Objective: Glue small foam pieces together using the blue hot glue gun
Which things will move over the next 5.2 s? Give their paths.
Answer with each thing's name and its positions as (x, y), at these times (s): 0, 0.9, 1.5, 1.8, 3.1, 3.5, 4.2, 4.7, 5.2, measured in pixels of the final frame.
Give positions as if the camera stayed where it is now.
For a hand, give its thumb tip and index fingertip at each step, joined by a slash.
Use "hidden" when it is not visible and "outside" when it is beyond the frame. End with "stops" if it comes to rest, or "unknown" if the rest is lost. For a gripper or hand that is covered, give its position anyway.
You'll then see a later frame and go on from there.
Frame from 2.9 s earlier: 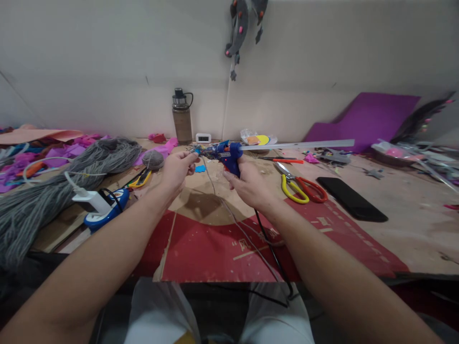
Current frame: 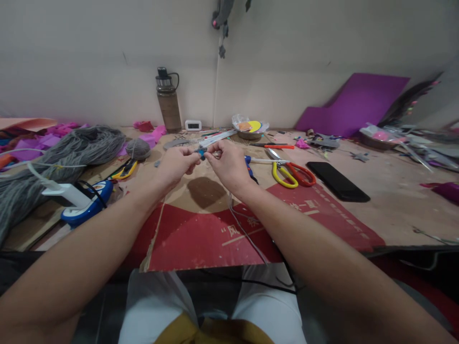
blue hot glue gun: (248, 163) (248, 163) (248, 163) (248, 163) (248, 163) (248, 163) (233, 159) (227, 124) (216, 129)
small blue and gray foam star on a yarn string: (202, 153) (208, 151) (204, 153) (207, 152) (199, 154) (182, 139) (170, 132) (176, 134) (177, 133)
left hand: (202, 155)/(198, 163) (205, 153)/(204, 159) (206, 161)/(203, 163) (207, 159)/(205, 161) (202, 157)/(200, 158) (186, 143)/(183, 143) (174, 134)/(170, 134) (176, 137)/(176, 134) (179, 137)/(174, 137)
right hand: (207, 153)/(208, 154) (210, 152)/(213, 156) (207, 155)/(208, 159) (209, 154)/(212, 158) (206, 162)/(205, 169) (209, 157)/(209, 169) (235, 164)/(235, 166) (223, 139)/(223, 136) (214, 149)/(211, 139)

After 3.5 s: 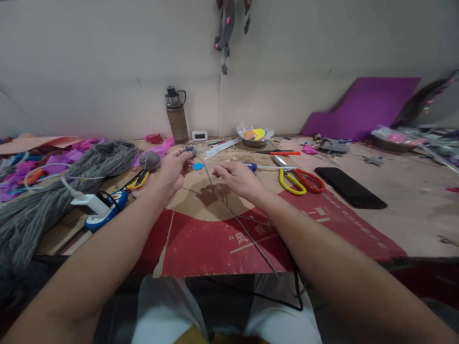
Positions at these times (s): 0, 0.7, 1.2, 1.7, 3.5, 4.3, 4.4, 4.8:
blue hot glue gun: (252, 168) (239, 167) (232, 138) (221, 143) hidden (248, 171) stops
small blue and gray foam star on a yarn string: (191, 150) (179, 145) (185, 146) (186, 145) (185, 147) (201, 155) (202, 156) (210, 157)
left hand: (195, 154)/(191, 154) (183, 147)/(180, 146) (185, 148)/(185, 146) (188, 148)/(184, 149) (189, 150)/(184, 150) (205, 160)/(204, 153) (206, 161)/(207, 156) (214, 160)/(210, 158)
right hand: (216, 166)/(216, 177) (242, 171)/(242, 174) (228, 150)/(228, 147) (220, 159)/(218, 150) unknown

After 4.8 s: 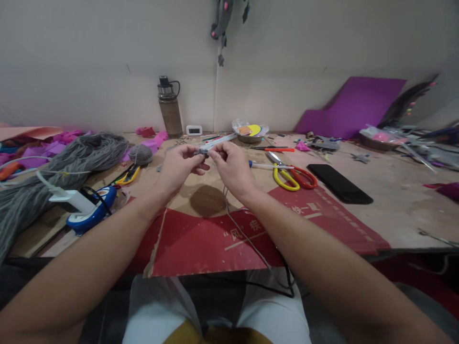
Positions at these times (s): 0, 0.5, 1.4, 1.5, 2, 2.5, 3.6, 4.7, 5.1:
small blue and gray foam star on a yarn string: (204, 152) (206, 155) (207, 158) (207, 158) (207, 161) stops
left hand: (208, 155)/(205, 153) (206, 152)/(205, 152) (209, 156)/(206, 156) (210, 156)/(207, 156) (209, 158)/(208, 160) (210, 159)/(208, 163) (209, 159)/(206, 158) stops
right hand: (210, 151)/(212, 157) (212, 149)/(213, 159) (212, 150)/(213, 157) (212, 150)/(213, 157) (211, 152)/(212, 158) (211, 153)/(212, 159) (210, 155)/(210, 160) (210, 160)/(210, 163) (210, 159)/(212, 162)

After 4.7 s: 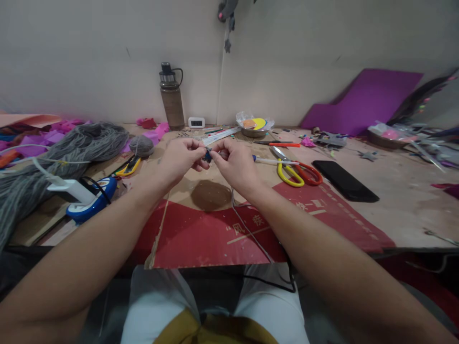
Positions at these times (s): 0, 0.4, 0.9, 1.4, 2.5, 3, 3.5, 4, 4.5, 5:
blue hot glue gun: (254, 158) (254, 158) (254, 158) (254, 158) (254, 158) (254, 158) (254, 158) (254, 158) (254, 158) (239, 155)
small blue and gray foam star on a yarn string: (208, 156) (209, 156) (210, 155) (215, 159) (214, 159) (210, 158) (213, 152) (203, 141) (200, 140) (198, 137)
left hand: (208, 151)/(208, 151) (209, 151)/(209, 152) (210, 152)/(210, 152) (216, 155)/(215, 154) (213, 153)/(210, 157) (210, 152)/(207, 156) (212, 152)/(208, 153) (199, 141)/(194, 142) (196, 139)/(193, 142) (192, 135)/(191, 136)
right hand: (213, 152)/(213, 155) (213, 151)/(215, 155) (214, 151)/(218, 151) (217, 155)/(218, 157) (218, 154)/(222, 159) (214, 153)/(215, 154) (216, 148)/(219, 153) (210, 160)/(209, 168) (230, 152)/(229, 157) (240, 162)/(244, 164)

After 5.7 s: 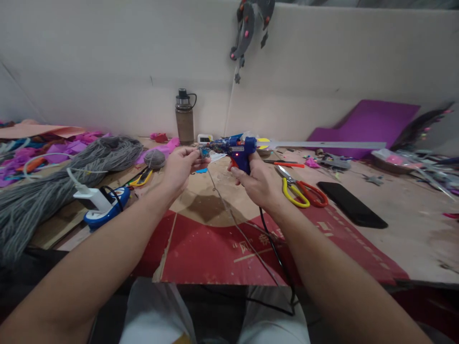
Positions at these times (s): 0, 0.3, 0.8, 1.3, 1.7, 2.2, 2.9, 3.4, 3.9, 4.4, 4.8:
blue hot glue gun: (240, 151) (238, 153) (238, 152) (238, 152) (242, 149) (252, 164) (261, 178) stops
small blue and gray foam star on a yarn string: (204, 152) (206, 153) (206, 154) (206, 154) (205, 153) (208, 155) (217, 162) (222, 166) (222, 168) (220, 170) (221, 176)
left hand: (202, 150)/(201, 152) (203, 150)/(202, 152) (203, 151)/(202, 152) (205, 150)/(202, 153) (203, 151)/(200, 153) (205, 154)/(204, 153) (215, 164)/(214, 162) (222, 165)/(220, 163) (223, 166)/(222, 167) (222, 168)/(220, 171) (226, 174)/(221, 177)

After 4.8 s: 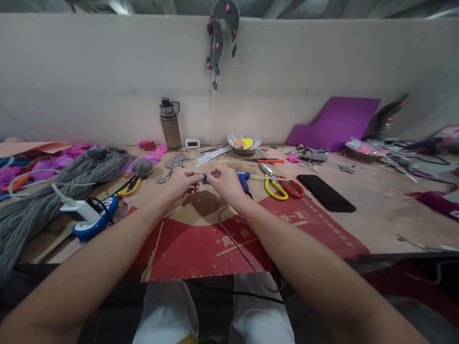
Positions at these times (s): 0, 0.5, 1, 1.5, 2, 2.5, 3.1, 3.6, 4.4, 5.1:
small blue and gray foam star on a yarn string: (204, 179) (204, 177) (203, 180) (201, 179) (204, 178) (200, 177) (195, 172) (189, 166) (166, 160) (165, 160)
left hand: (207, 177)/(203, 180) (205, 173)/(203, 177) (206, 174)/(203, 179) (202, 173)/(199, 179) (204, 177)/(202, 180) (199, 174)/(196, 177) (195, 171)/(192, 172) (187, 165)/(184, 167) (165, 159)/(161, 159) (163, 160)/(161, 158)
right hand: (207, 175)/(208, 178) (207, 172)/(209, 177) (204, 175)/(206, 180) (203, 173)/(205, 179) (206, 174)/(208, 179) (205, 174)/(205, 173) (202, 180)/(195, 177) (197, 185)/(192, 183) (192, 202)/(191, 211) (216, 195)/(217, 204)

